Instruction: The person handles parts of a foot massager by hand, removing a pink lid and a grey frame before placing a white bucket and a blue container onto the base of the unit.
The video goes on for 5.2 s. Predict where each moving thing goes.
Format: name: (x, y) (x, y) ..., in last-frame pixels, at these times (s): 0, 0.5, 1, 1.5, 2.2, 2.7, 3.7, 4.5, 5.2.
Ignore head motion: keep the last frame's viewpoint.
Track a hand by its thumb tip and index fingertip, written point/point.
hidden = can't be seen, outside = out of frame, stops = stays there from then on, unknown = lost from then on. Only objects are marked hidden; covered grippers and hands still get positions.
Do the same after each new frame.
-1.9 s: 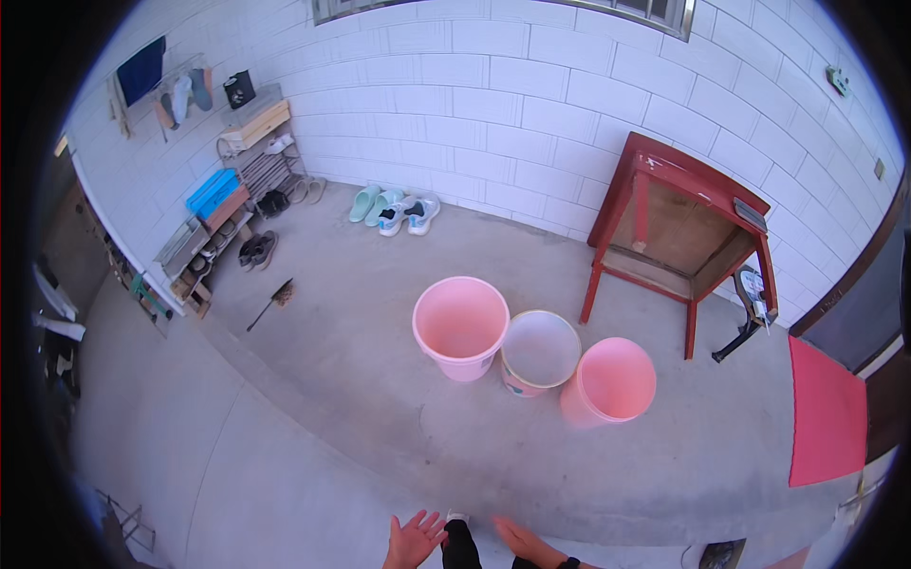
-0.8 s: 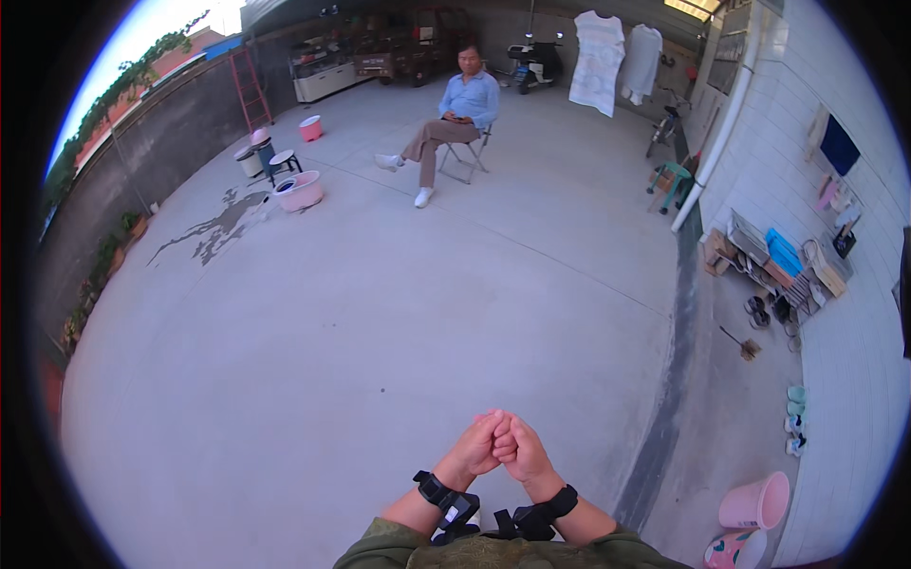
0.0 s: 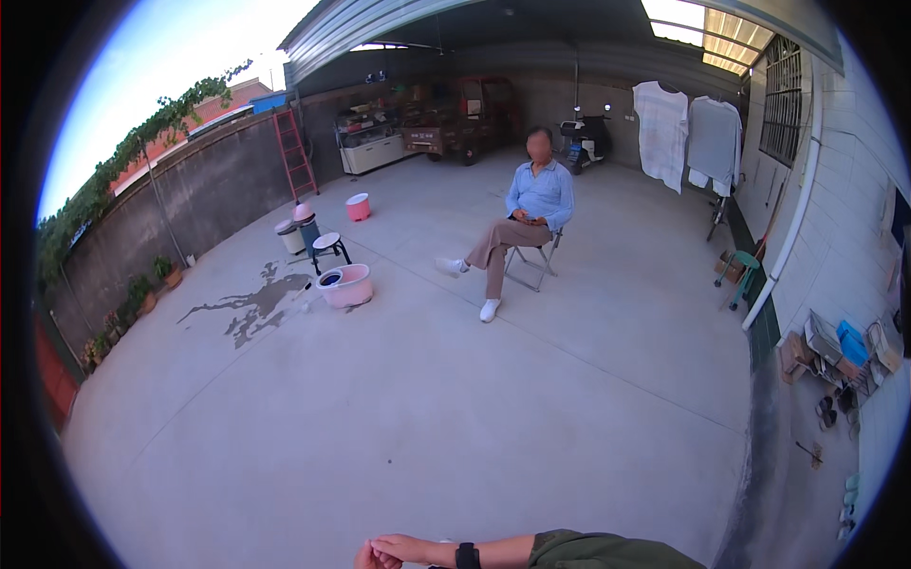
left hand: (363, 545)/(378, 548) (321, 378)/(332, 380) (310, 313)/(315, 313) (331, 258)/(333, 259) (362, 214)/(366, 215) (356, 203)/(370, 200) (364, 198)/(373, 200) (376, 197)/(385, 199) (383, 197)/(394, 201)
right hand: (372, 539)/(374, 551) (348, 383)/(349, 390) (340, 303)/(341, 314) (360, 257)/(360, 263) (381, 220)/(379, 224) (383, 208)/(379, 216) (369, 207)/(369, 207) (378, 194)/(379, 192) (388, 189)/(389, 187)

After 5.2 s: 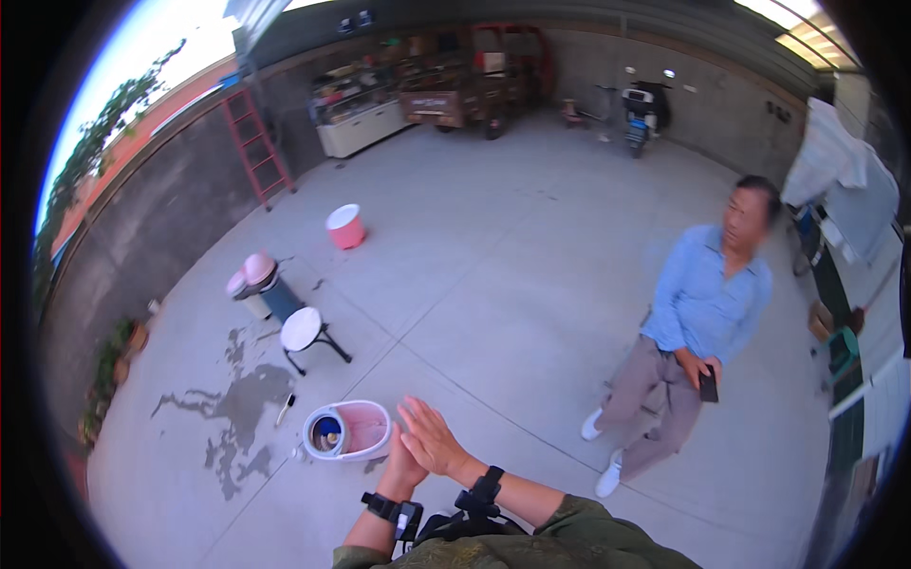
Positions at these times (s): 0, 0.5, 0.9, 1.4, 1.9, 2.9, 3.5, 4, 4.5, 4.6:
left hand: (392, 419)/(425, 412) (395, 374)/(417, 372) unknown
right hand: (406, 431)/(405, 404) (362, 393)/(362, 374) (374, 318)/(374, 310) (346, 284)/(348, 288) (327, 260)/(330, 264) (294, 235)/(297, 238) (274, 229)/(277, 232) (258, 228)/(261, 231) (248, 242)/(250, 245) (245, 248)/(247, 251)

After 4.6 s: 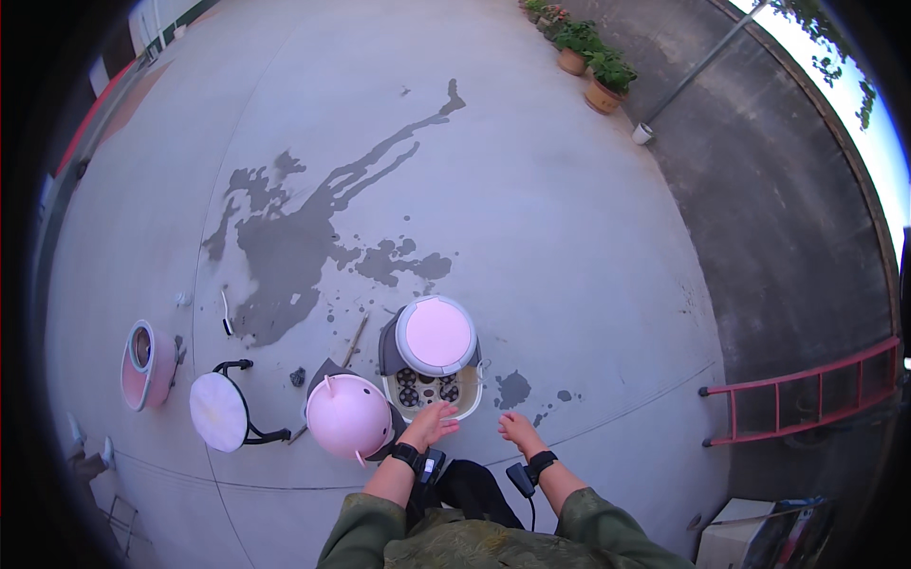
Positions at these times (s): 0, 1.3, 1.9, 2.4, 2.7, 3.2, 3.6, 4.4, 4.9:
pink pig-shaped domed lid: (347, 417) (347, 417) (347, 417) (347, 417) (345, 417) (352, 417) (361, 440) hidden hidden
round pink lid with grey rim: (436, 334) (434, 337) (434, 335) (363, 358) (356, 341) (362, 358) (362, 390) outside outside
left hand: (443, 400)/(449, 402) (440, 363)/(432, 366) (457, 378)/(452, 372) (384, 452)/(350, 458) (369, 453)/(342, 455) (364, 459)/(353, 454) (377, 481)/(367, 473) outside outside
right hand: (498, 415)/(498, 414) (469, 343)/(470, 346) (483, 326)/(471, 329) (409, 343)/(392, 348) (396, 343)/(382, 348) (402, 353)/(388, 357) (399, 369)/(387, 378) (333, 532)/(335, 525) outside

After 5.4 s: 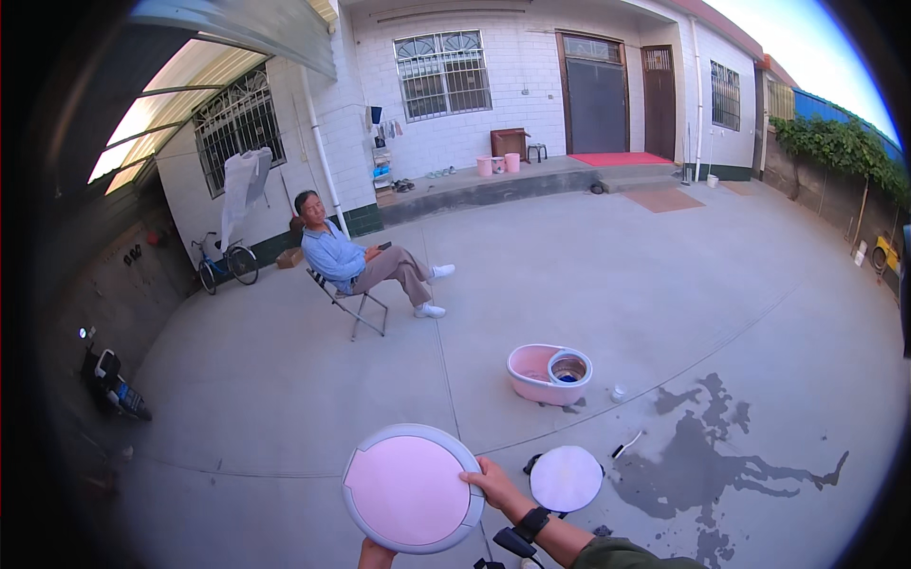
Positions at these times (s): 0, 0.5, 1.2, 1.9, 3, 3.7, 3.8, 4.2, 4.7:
pink pig-shaped domed lid: hidden hidden hidden (431, 231) (463, 191) (488, 169) (488, 166) (490, 164) (497, 155)
round pink lid with grey rim: (413, 488) (397, 396) (430, 258) (468, 213) (486, 184) (505, 164) (505, 163) (509, 159) (517, 153)
left hand: (389, 523)/(393, 514) (382, 435)/(385, 433) (410, 302)/(415, 302) (419, 240)/(423, 241) (454, 194)/(457, 195) (480, 172)/(482, 174) (481, 170)/(483, 172) (485, 166)/(487, 168) (493, 157)/(494, 159)
right hand: (463, 473)/(465, 466) (432, 380)/(436, 380) (466, 250)/(460, 256) (486, 210)/(482, 213) (496, 180)/(494, 184) (515, 163)/(513, 166) (515, 162)/(513, 165) (520, 157)/(518, 159) (526, 150)/(525, 152)

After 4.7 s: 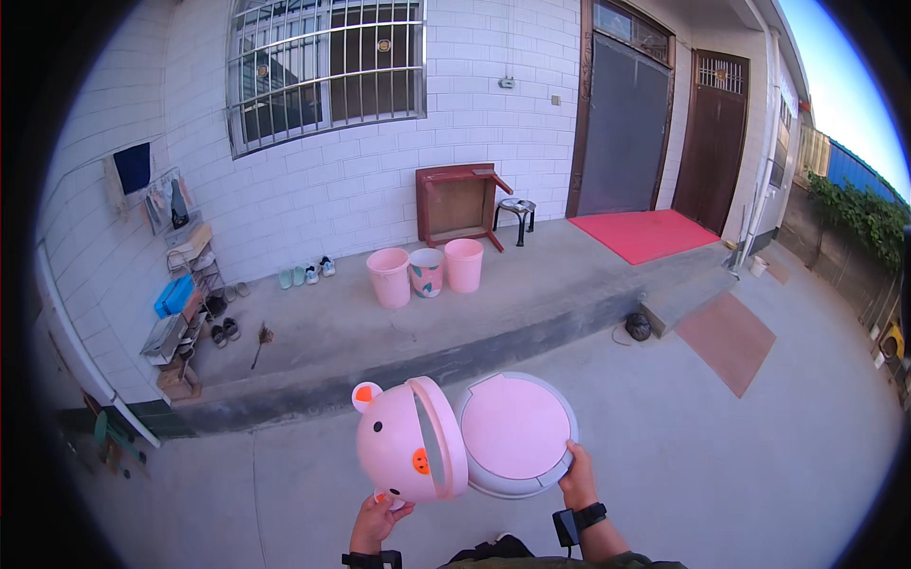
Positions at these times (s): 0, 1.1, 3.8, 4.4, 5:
pink pig-shaped domed lid: (410, 441) (456, 272) (490, 241) (519, 221) (515, 206)
round pink lid with grey rim: (515, 434) (505, 244) (506, 219) (546, 205) (542, 202)
left hand: (388, 490)/(396, 482) (438, 314)/(441, 315) (481, 273)/(483, 279) (500, 242)/(500, 246) (497, 217)/(496, 221)
right hand: (571, 441)/(558, 437) (536, 277)/(530, 280) (524, 254)/(524, 252) (557, 236)/(555, 239) (550, 221)/(548, 226)

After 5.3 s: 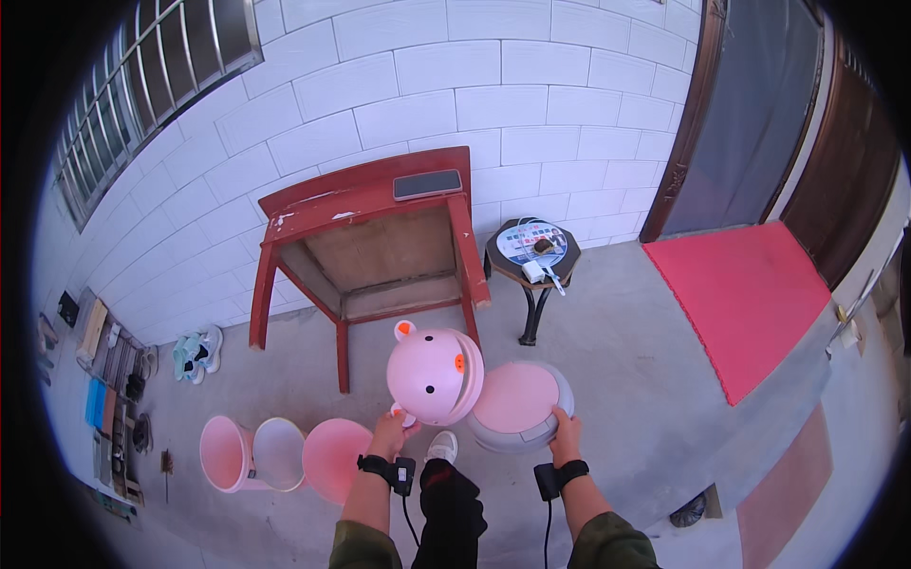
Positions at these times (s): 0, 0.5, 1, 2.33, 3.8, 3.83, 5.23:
pink pig-shaped domed lid: (434, 376) (416, 360) stops
round pink lid with grey rim: (520, 405) (481, 353) (472, 348) stops
left hand: (403, 406)/(409, 405) (406, 395)/(409, 393) (408, 394)/(410, 393) outside unknown
right hand: (557, 403)/(556, 405) (512, 361)/(519, 361) (496, 362)/(503, 361) (552, 543)/(539, 548) outside outside unknown

